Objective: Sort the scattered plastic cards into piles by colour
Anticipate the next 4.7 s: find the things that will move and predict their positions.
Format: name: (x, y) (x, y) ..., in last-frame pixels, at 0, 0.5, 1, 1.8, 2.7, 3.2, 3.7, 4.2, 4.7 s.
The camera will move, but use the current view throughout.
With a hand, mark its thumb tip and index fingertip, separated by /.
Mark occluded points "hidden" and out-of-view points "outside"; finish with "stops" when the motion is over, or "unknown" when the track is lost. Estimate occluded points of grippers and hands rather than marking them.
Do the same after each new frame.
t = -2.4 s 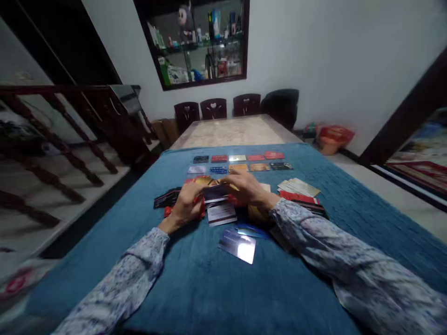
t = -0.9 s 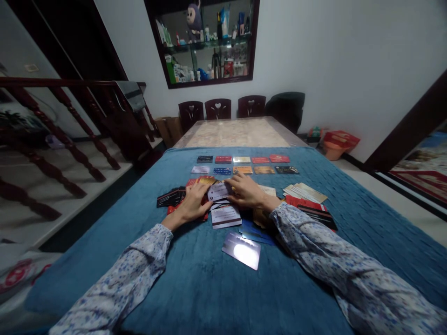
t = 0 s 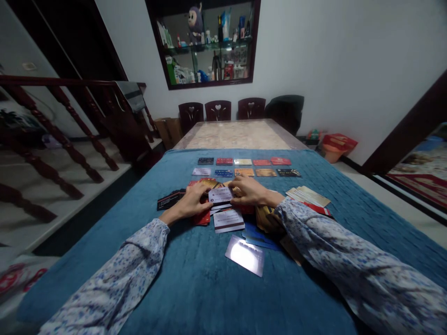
small stack of lavender cards: (220, 195) (214, 191) (206, 182) (201, 171) stops
left hand: (211, 203)/(213, 195) (206, 199)/(210, 188) (198, 189)/(200, 181) (193, 177)/(196, 170) (193, 177)/(197, 173) (194, 178)/(197, 174) (194, 178)/(197, 175) (191, 177)/(193, 173) (194, 184)/(195, 183)
right hand: (232, 202)/(227, 190) (224, 200)/(225, 189) (217, 191)/(218, 184) (209, 179)/(210, 173) (208, 178)/(210, 172) (208, 178)/(211, 172) (209, 178)/(211, 173) (211, 174)/(209, 169) (216, 179)/(210, 178)

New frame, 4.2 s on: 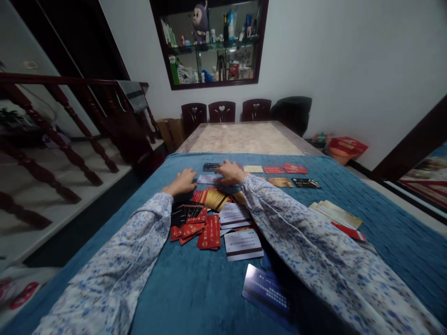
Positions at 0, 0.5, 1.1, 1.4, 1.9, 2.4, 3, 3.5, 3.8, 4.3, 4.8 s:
left hand: (195, 185)/(197, 179) (199, 193)/(201, 192) (224, 208)/(215, 208) (223, 207)/(215, 210) (221, 205)/(215, 212) (212, 196)/(214, 202) (205, 194)/(213, 190) (205, 198)/(211, 189) stops
right hand: (218, 181)/(215, 176) (224, 189)/(217, 186) (230, 198)/(217, 194) (230, 197)/(218, 196) (227, 194)/(221, 196) (227, 186)/(222, 189) (229, 187)/(223, 187) (229, 193)/(221, 185) (228, 191)/(221, 184) (229, 193)/(222, 182) (228, 194)/(224, 187)

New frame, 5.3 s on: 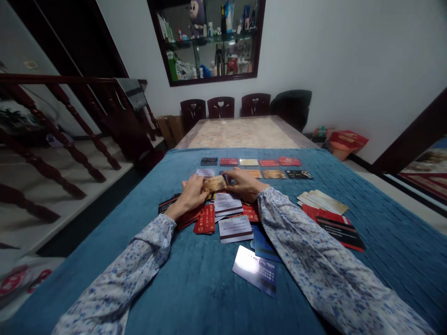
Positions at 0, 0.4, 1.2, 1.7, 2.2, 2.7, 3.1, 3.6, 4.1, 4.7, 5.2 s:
small stack of gold cards: (214, 183) (218, 184) (236, 180) (256, 174) (271, 171) (276, 169) stops
left hand: (206, 192)/(206, 185) (207, 193)/(208, 186) (223, 188)/(224, 182) (243, 183)/(243, 178) (255, 178)/(255, 175) (263, 177)/(262, 174) (263, 178)/(261, 175) (263, 178)/(260, 175) (264, 177)/(260, 175) (245, 174)/(243, 172) (227, 184)/(227, 182)
right hand: (225, 188)/(221, 180) (227, 190)/(225, 183) (246, 185)/(246, 181) (265, 181)/(262, 178) (277, 178)/(276, 176) (282, 177)/(277, 172) (283, 177)/(281, 175) (283, 177)/(279, 174) (283, 178)/(279, 174) (278, 174)/(276, 168) (271, 172)/(265, 170)

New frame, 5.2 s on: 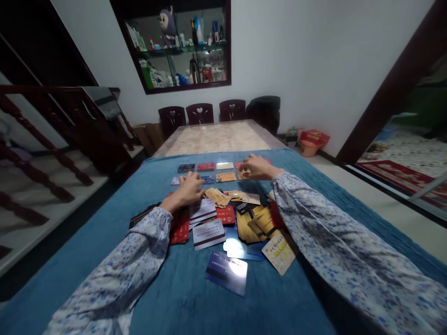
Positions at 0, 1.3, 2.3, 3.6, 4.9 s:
small stack of lavender cards: (203, 207) (203, 207) (203, 206) (201, 199) (200, 197)
left hand: (204, 191)/(205, 189) (202, 209)/(206, 207) (201, 216)/(202, 214) (190, 202)/(198, 195) (195, 207)/(198, 191)
right hand: (245, 174)/(240, 174) (215, 214)/(210, 205) (220, 205)/(214, 207) (216, 195)/(205, 189) (215, 201)/(208, 190)

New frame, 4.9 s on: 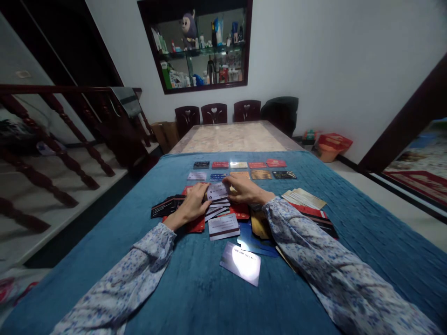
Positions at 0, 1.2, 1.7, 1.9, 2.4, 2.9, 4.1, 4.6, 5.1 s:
small stack of lavender cards: (217, 191) (215, 192) (204, 189) (199, 184) (195, 177) stops
left hand: (209, 201)/(212, 186) (207, 201)/(211, 188) (193, 195)/(198, 188) (189, 191)/(194, 185) (186, 183)/(191, 178) stops
right hand: (228, 196)/(223, 186) (228, 199)/(225, 192) (215, 194)/(216, 189) (211, 193)/(211, 186) (205, 184)/(207, 178) stops

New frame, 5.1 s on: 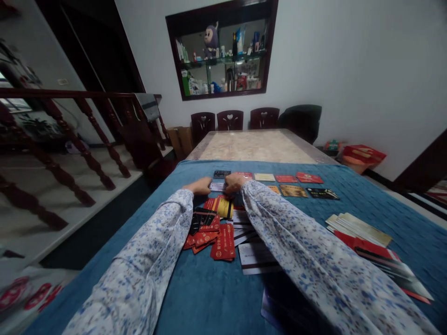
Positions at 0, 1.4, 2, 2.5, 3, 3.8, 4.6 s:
small stack of black cards: (200, 221) (183, 230) (178, 234) (176, 235) (177, 232) (176, 227) (171, 223)
left hand: (208, 192)/(213, 187) (176, 217)/(184, 208) (177, 235)/(183, 224) (175, 232)/(182, 230) (175, 226)/(178, 229) (179, 216)/(186, 216) (178, 214)/(179, 210)

